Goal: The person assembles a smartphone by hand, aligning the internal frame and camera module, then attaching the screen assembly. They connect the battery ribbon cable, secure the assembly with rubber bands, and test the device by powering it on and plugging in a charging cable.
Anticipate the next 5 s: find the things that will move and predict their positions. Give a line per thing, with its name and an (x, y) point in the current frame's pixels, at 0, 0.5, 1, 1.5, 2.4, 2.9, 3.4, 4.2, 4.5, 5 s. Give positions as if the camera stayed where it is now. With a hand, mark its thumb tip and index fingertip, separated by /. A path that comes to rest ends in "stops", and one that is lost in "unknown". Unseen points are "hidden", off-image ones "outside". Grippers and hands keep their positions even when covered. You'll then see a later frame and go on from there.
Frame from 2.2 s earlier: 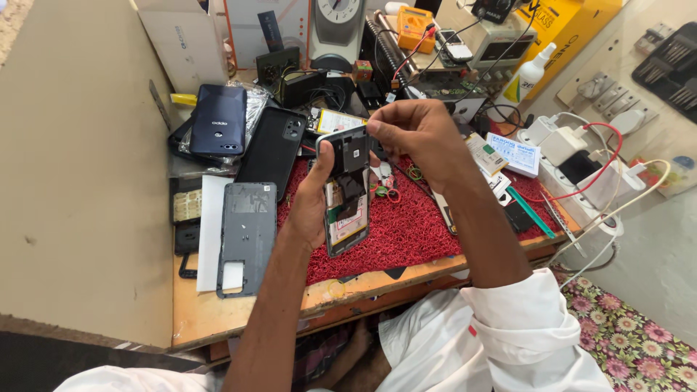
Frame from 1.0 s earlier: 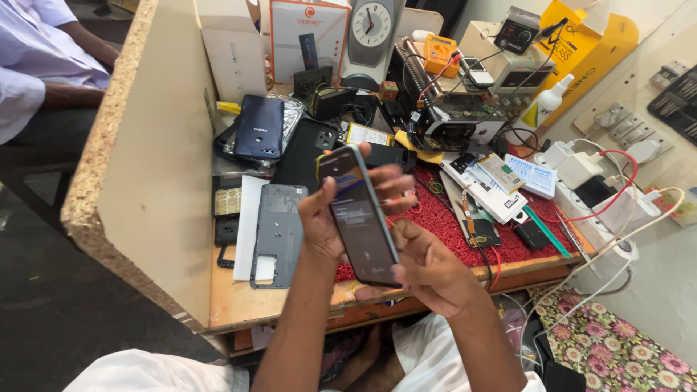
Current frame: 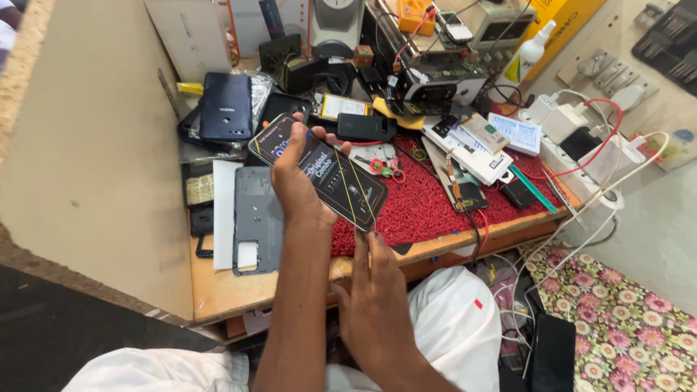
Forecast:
smartphone with open back: (320, 172) (302, 185) (331, 241) (360, 253) (356, 202) (333, 203) (322, 192) (298, 196) (293, 200) (295, 201)
yellow rubber band: (351, 194) (322, 211) (330, 269) (359, 277) hidden hidden hidden hidden hidden hidden
yellow rubber band: hidden hidden (387, 180) (387, 185) (369, 199) (407, 189) (360, 220) (291, 184) (280, 182) (282, 182)
left hand: (294, 128)/(296, 118) (246, 136)/(297, 122) (272, 167)/(353, 167) (378, 223)/(373, 169) (293, 140)/(342, 146) (307, 157)/(332, 128) (290, 150)/(300, 134) (245, 161)/(283, 125) (239, 169)/(274, 133) (247, 168)/(283, 133)
right hand: (338, 285)/(362, 234) (353, 262)/(356, 256) (387, 192)/(388, 171) (397, 186)/(395, 152) (382, 250)/(383, 232) (496, 204)/(491, 194) (352, 310)/(356, 279) (406, 182)/(412, 173) (386, 174)/(384, 171) (395, 160)/(391, 152)

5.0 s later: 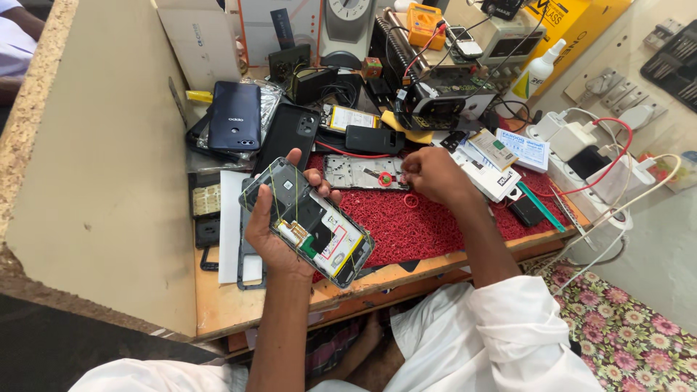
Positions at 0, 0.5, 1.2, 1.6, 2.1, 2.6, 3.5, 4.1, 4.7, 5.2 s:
smartphone with open back: (307, 222) (312, 224) (309, 220) (326, 245) (374, 284) (344, 244) (382, 252) (375, 241) (366, 199) (364, 200)
yellow rubber band: (294, 203) (299, 203) (280, 212) hidden hidden hidden hidden hidden hidden hidden
red rubber band: (402, 179) (389, 176) (378, 212) (394, 206) (388, 212) (366, 225) (402, 179) (392, 173) (389, 140) (381, 141)
left hand: (260, 188)/(297, 153) (270, 186)/(310, 153) (242, 207)/(269, 160) (186, 256)/(310, 184) (397, 254)/(397, 212) (346, 207)/(344, 177) (399, 228)/(383, 169) (392, 217)/(383, 161) (385, 179)/(386, 131) (381, 173)/(376, 146)
right hand: (404, 178)/(401, 169) (389, 185)/(388, 179) (385, 214)/(378, 207) (394, 217)/(386, 200) (400, 215)/(387, 206) (383, 300)/(375, 252) (410, 169)/(405, 165) (396, 163)/(392, 164) (397, 140)/(389, 133) (385, 143)/(380, 129)

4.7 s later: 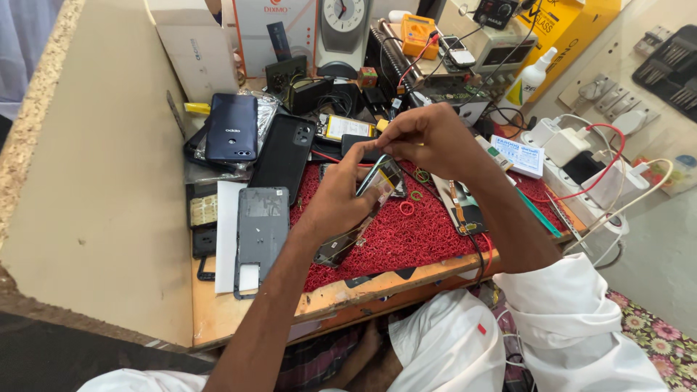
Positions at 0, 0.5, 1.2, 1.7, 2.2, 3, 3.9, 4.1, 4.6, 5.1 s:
smartphone with open back: (359, 210) (358, 211) (350, 213) (358, 219) (323, 212) (293, 226) (311, 235) (267, 233) (300, 247) (344, 258)
red rubber band: (381, 152) (373, 154) (353, 201) (363, 210) (327, 226) (297, 238) (311, 247) (272, 247) (300, 261) hidden
red rubber band: hidden hidden hidden hidden (404, 189) (402, 183) (375, 184) (344, 231) (348, 210) (390, 191)
left hand: (378, 191)/(378, 144) (374, 184)/(369, 158) (336, 179)/(339, 147) (388, 178)/(337, 150) (304, 161)/(337, 148) (281, 182)/(310, 146) (307, 211)/(350, 155) (242, 206)/(301, 148) (287, 223)/(336, 168) (356, 249)/(389, 182)
right hand: (390, 152)/(381, 146) (378, 155)/(372, 142) (350, 292)/(356, 233) (360, 298)/(353, 249) (368, 321)/(377, 282) (407, 187)/(406, 177) (383, 195)/(381, 188) (347, 232)/(345, 223) (352, 223)/(354, 218) (390, 191)/(395, 179)

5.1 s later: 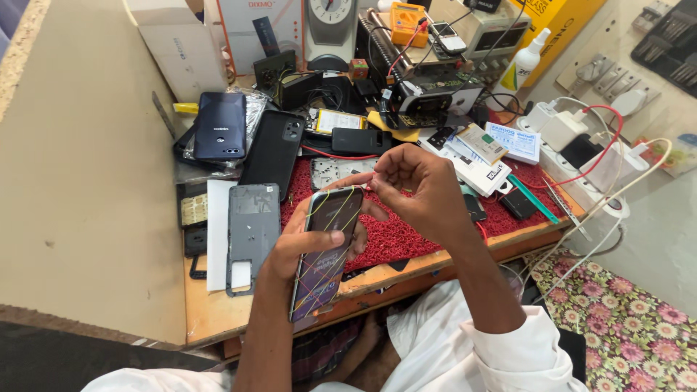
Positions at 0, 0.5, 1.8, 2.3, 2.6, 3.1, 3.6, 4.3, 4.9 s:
smartphone with open back: (326, 253) (334, 252) (347, 258) (365, 267) (365, 263) (365, 211) (357, 220) (342, 205) (357, 202)
red rubber band: (369, 184) (374, 186) (386, 189) (382, 193) (385, 194) (391, 152) (373, 160) (354, 194) (357, 204)
left hand: (334, 243)/(370, 175) (343, 236)/(375, 192) (359, 239)/(386, 196) (403, 229)/(393, 182) (404, 228)/(398, 174) (399, 180)/(404, 160) (377, 178)/(376, 162) (343, 163)/(342, 156) (325, 161)/(343, 145)
right hand: (374, 184)/(379, 172) (382, 188)/(379, 168) (391, 179)/(388, 178) (386, 193)/(377, 184) (404, 207)/(384, 191) (395, 161)/(386, 152) (379, 169)/(367, 157) (385, 255)/(374, 216) (357, 273)/(365, 219)

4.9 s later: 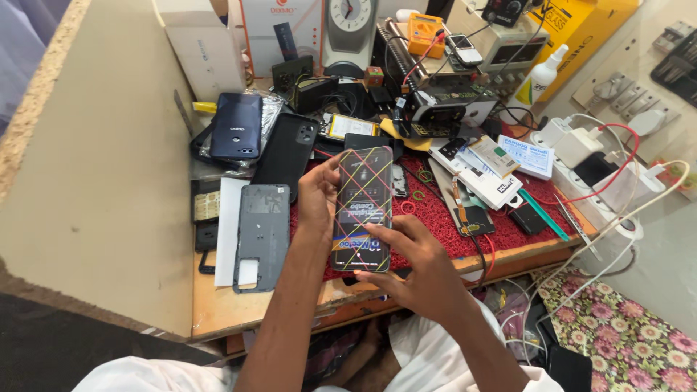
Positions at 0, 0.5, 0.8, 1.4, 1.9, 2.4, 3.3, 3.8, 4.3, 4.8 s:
smartphone with open back: (364, 209) (338, 195) (349, 204) (335, 204) (326, 199) (402, 202) (411, 205) (414, 206) (415, 213) (412, 212)
red rubber band: (364, 212) (379, 223) (353, 251) (338, 234) (328, 204) hidden hidden hidden hidden hidden
left hand: (334, 167)/(354, 152) (358, 144)/(358, 147) (330, 141)/(367, 149) (296, 147)/(346, 152) (270, 156)/(308, 163) (365, 186)/(369, 180) (357, 202)/(377, 198) (364, 221)/(382, 210) (377, 220)/(393, 202) (375, 220)/(391, 200)
right hand: (360, 280)/(371, 227) (384, 291)/(396, 252) (363, 300)/(380, 280) (346, 308)/(360, 277) (373, 297)/(402, 257) (458, 210)/(451, 196) (447, 212)/(455, 173) (426, 220)/(433, 185) (453, 216)/(433, 196) (408, 272)/(438, 207)

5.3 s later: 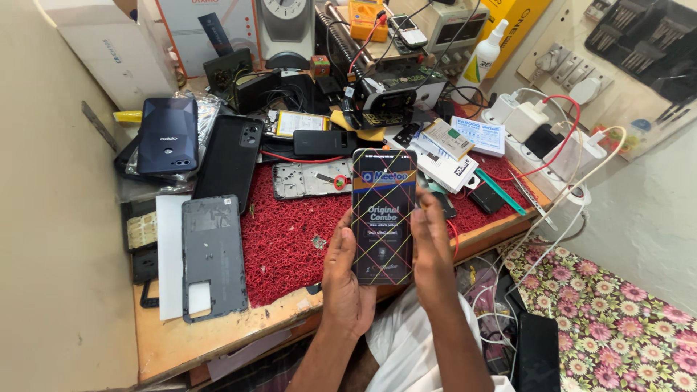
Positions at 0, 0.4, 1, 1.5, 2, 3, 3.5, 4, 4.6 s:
smartphone with open back: (383, 217) (378, 214) (365, 212) (369, 213) (380, 215) (385, 219) (370, 217) (365, 210) (384, 222)
white charging cable: (488, 301) (488, 301) (488, 301) (488, 301) (488, 301) (488, 301) (488, 301) (498, 314) (570, 376)
left hand: (343, 230)/(358, 208) (340, 229)/(355, 205) (329, 229)/(342, 205) (333, 231)/(344, 206) (342, 231)/(358, 206) (347, 234)/(361, 212) (329, 230)/(354, 211) (344, 227)/(358, 197) (373, 228)/(372, 203)
right hand: (419, 211)/(410, 190) (370, 263)/(370, 222) (385, 282)/(379, 252) (434, 272)/(433, 231) (390, 283)/(406, 220) (377, 269)/(407, 222) (501, 313)/(505, 305) (499, 305)/(503, 302) (681, 379)/(666, 375)

